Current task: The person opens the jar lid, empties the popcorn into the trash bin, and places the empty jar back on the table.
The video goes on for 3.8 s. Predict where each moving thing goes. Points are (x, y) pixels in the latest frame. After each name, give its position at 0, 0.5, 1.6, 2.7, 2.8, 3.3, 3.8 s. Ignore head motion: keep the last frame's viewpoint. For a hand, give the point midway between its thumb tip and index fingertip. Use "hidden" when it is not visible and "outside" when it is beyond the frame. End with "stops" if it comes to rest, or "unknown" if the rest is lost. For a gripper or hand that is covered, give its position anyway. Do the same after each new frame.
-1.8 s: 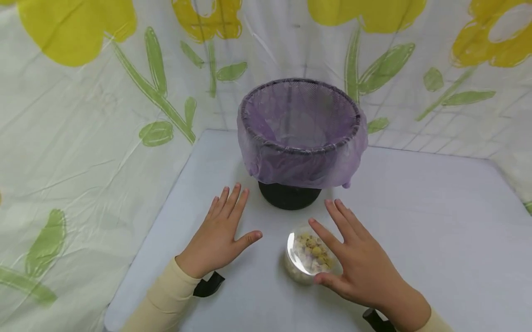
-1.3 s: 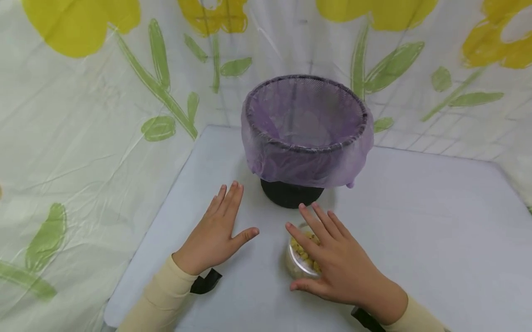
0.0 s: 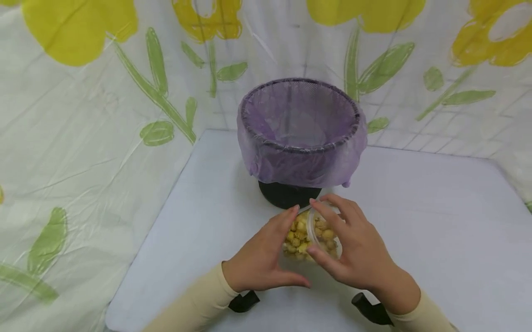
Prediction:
clear plastic jar: (306, 236) (305, 243) (303, 242) (303, 254) (303, 255) (305, 270) (307, 245)
clear plastic jar lid: (326, 228) (317, 235) (320, 231) (317, 241) (317, 243) (325, 255) (322, 230)
yellow popcorn: (306, 237) (304, 245) (299, 245) (300, 255) (299, 257) (301, 271) (306, 247)
left hand: (298, 248) (309, 242) (309, 242) (310, 251) (310, 253) (309, 255) (312, 244)
right hand: (306, 223) (298, 230) (306, 224) (296, 233) (297, 237) (305, 255) (310, 214)

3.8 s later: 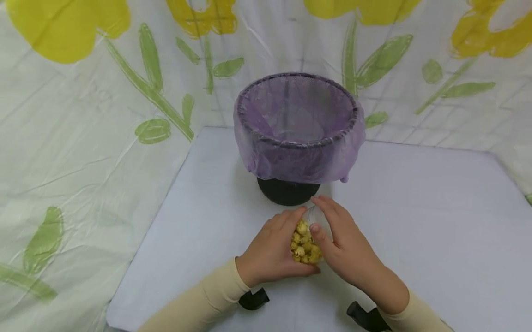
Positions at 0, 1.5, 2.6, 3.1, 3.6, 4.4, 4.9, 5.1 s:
clear plastic jar: (305, 242) (303, 264) (308, 264) (311, 281) (311, 266) stops
clear plastic jar lid: (320, 226) (322, 245) (325, 252) (328, 264) (360, 243) (397, 242) (412, 243) (413, 243)
yellow popcorn: (304, 243) (300, 265) (305, 265) (308, 282) (307, 271) stops
left hand: (311, 240) (309, 252) (315, 262) (311, 271) (305, 261) stops
right hand: (308, 210) (303, 238) (299, 255) (306, 273) (331, 235) (375, 231) (394, 236) (394, 237)

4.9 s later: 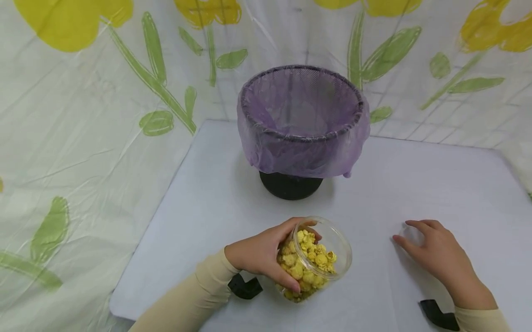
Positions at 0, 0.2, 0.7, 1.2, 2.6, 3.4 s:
clear plastic jar: (313, 259) (314, 259) (313, 261) (308, 249) (286, 233) (248, 208)
yellow popcorn: (307, 263) (307, 263) (306, 265) (303, 252) (284, 237) (248, 214)
left hand: (305, 255) (306, 254) (305, 255) (302, 243) (280, 226) (241, 201)
right hand: (396, 232) (396, 233) (397, 233) (404, 198) (355, 117) (352, 116)

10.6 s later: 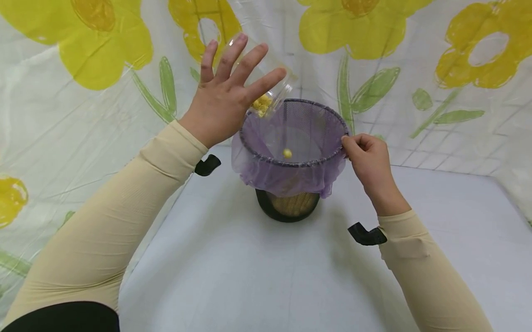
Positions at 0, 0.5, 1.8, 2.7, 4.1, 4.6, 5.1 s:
clear plastic jar: (260, 78) (262, 81) (266, 89) (264, 96) (264, 103) (271, 117) (288, 136)
left hand: (258, 76) (261, 81) (267, 93) (261, 98) (256, 98) (262, 115) (279, 135)

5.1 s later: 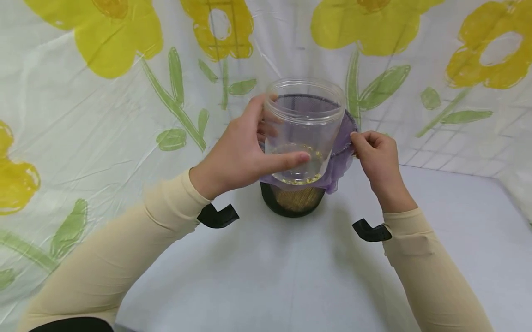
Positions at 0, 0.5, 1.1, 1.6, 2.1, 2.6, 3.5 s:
clear plastic jar: (303, 130) (312, 157) (312, 199) (303, 219) (298, 235) (295, 245) (294, 252)
left hand: (293, 129) (302, 158) (302, 201) (297, 218) (290, 233) (288, 245) (286, 254)

